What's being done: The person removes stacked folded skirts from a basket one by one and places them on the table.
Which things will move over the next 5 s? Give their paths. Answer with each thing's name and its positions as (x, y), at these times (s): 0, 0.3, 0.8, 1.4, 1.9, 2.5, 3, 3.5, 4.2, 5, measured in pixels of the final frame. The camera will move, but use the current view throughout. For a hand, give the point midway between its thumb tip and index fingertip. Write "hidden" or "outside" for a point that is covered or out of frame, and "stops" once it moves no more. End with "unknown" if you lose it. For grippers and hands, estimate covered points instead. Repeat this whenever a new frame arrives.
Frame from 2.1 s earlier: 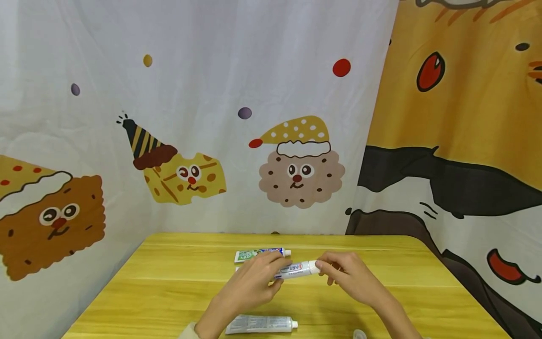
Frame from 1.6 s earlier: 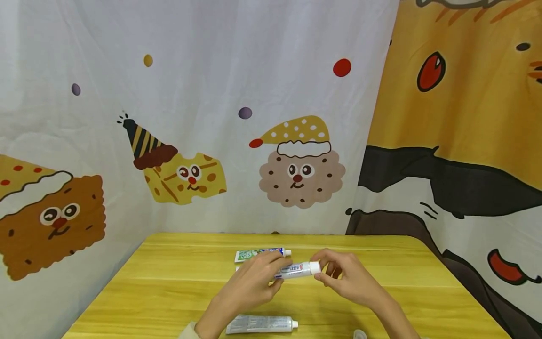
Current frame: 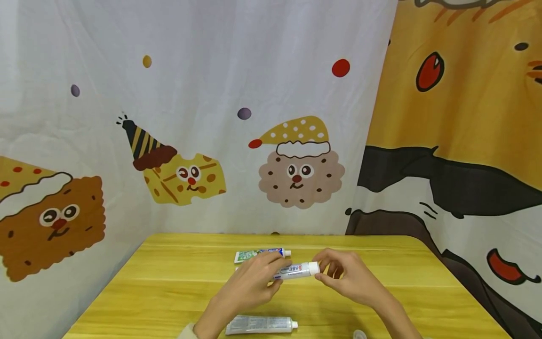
white toothpaste tube with green end: (283, 273) (282, 272) (282, 272) (282, 272) (267, 270) (264, 283) (266, 289) stops
white toothpaste cap: (314, 268) (314, 267) (314, 268) (314, 267) (295, 264) (288, 282) (291, 289) stops
left hand: (290, 274) (290, 275) (289, 274) (289, 273) (275, 271) (267, 285) (269, 292) (270, 290) (280, 281) (274, 312)
right hand: (315, 273) (314, 273) (313, 273) (313, 271) (316, 268) (319, 269) (320, 270) (319, 271) (321, 272) (350, 324)

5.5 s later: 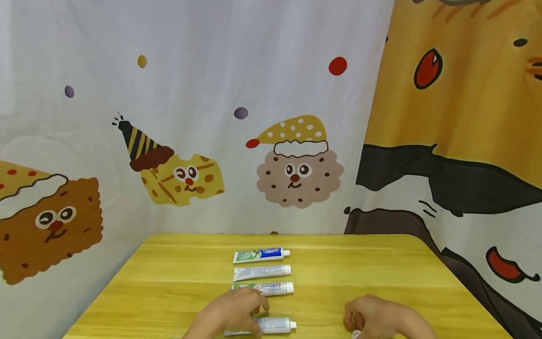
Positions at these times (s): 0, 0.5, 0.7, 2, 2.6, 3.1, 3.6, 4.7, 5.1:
silver toothpaste tube: (260, 326) (260, 326) (259, 325) (263, 315) (267, 303) (275, 292) (278, 288) (283, 284) (282, 287)
white toothpaste cap: (357, 334) (356, 335) (356, 334) (349, 305) (341, 290) (337, 277) (324, 273) (318, 277) (316, 279)
left hand: (267, 327) (265, 333) (265, 333) (267, 321) (272, 307) (281, 297) (284, 291) stops
right hand: (355, 338) outside outside (347, 312) (336, 294) (333, 282) (321, 275) (319, 280) (317, 284)

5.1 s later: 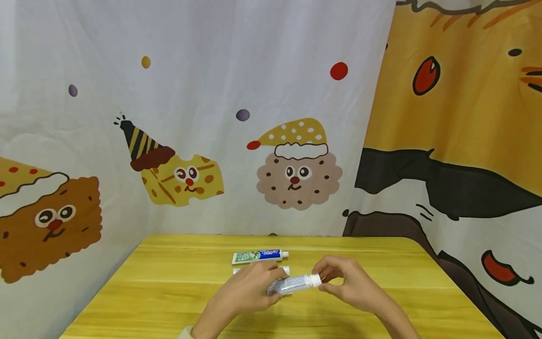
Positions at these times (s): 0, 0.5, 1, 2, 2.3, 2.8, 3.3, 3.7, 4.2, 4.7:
right hand: (316, 284) (315, 284) (317, 282) (320, 274) (316, 279) (317, 283) (318, 281) (317, 277) (317, 281) (319, 283)

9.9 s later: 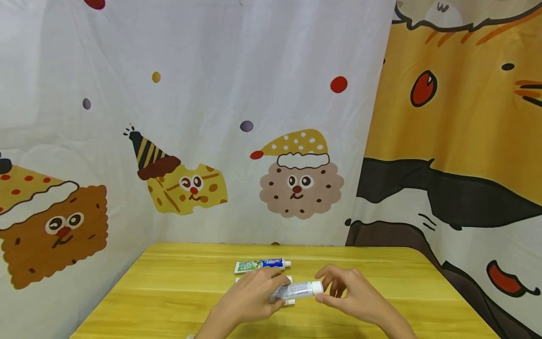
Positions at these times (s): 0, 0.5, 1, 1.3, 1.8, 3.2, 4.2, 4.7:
silver toothpaste tube: (285, 292) (286, 292) (286, 292) (286, 291) (285, 292) (286, 290) (263, 321) (262, 329)
white toothpaste cap: (318, 287) (318, 288) (318, 287) (318, 288) (318, 287) (317, 286) (295, 320) (294, 327)
left hand: (289, 297) (289, 298) (290, 297) (289, 297) (289, 297) (289, 295) (266, 325) (268, 336)
right hand: (317, 292) (316, 293) (317, 293) (316, 293) (317, 293) (320, 285) (324, 283) (326, 284)

